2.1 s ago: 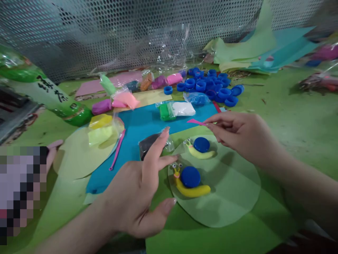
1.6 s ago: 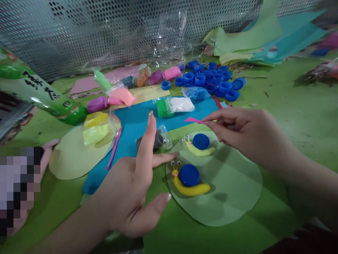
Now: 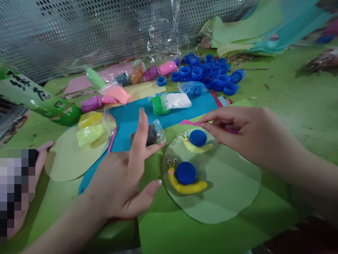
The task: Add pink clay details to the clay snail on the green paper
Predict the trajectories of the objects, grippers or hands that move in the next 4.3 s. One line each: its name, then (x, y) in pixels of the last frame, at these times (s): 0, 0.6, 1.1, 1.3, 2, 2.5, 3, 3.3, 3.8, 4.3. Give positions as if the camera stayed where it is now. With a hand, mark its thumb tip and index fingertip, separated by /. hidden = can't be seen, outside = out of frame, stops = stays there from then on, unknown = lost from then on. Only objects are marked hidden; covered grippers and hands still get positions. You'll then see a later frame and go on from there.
pink plastic clay knife: (206, 126) (204, 124) (202, 120) (202, 120) (201, 122) (201, 121) (202, 119) (200, 117) (183, 117) (189, 109)
left hand: (162, 178)/(146, 115) (160, 180)/(161, 134) (155, 155)/(135, 107) (155, 155)/(140, 109) (154, 157)/(145, 109) (149, 144)/(128, 100) (148, 141)/(154, 122) (150, 140)/(151, 117) (144, 143)/(148, 136) unknown
right hand: (201, 126)/(195, 129) (202, 125)/(197, 128) (199, 121)/(198, 125) (198, 121)/(200, 124) (196, 122)/(199, 124) (196, 122)/(198, 124) (196, 119)/(199, 121) (193, 117)/(197, 118) (180, 121)/(181, 119) (180, 111)/(179, 110)

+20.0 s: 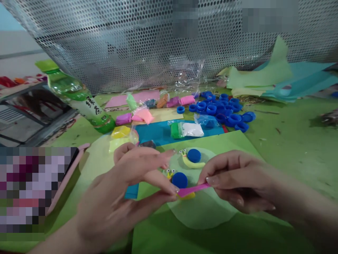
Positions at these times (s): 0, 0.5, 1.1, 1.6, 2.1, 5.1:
pink plastic clay knife: (204, 186) (199, 164) (223, 161) (223, 158) (229, 161) (216, 158)
left hand: (177, 193)/(184, 165) (166, 165)/(168, 168) (200, 184)/(191, 150) (195, 178)/(190, 137) (152, 197)/(165, 137) (145, 171)/(186, 187)
right hand: (204, 187)/(200, 186) (196, 162)/(199, 174) (187, 191)/(218, 185) (193, 188)/(220, 183) (199, 192)/(222, 192) (195, 199)/(211, 186)

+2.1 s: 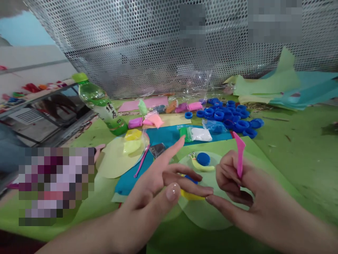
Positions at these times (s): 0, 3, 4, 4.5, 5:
pink plastic clay knife: (240, 162) (228, 159) (236, 159) (234, 162) (244, 152)
left hand: (177, 185)/(182, 138) (161, 169)/(200, 185) (161, 175)/(186, 159) (166, 178)/(214, 211) (170, 161)/(202, 163)
right hand: (212, 189)/(234, 190) (208, 196)/(223, 185) (215, 204)/(232, 192) (213, 210)/(228, 190) (215, 194)/(234, 183)

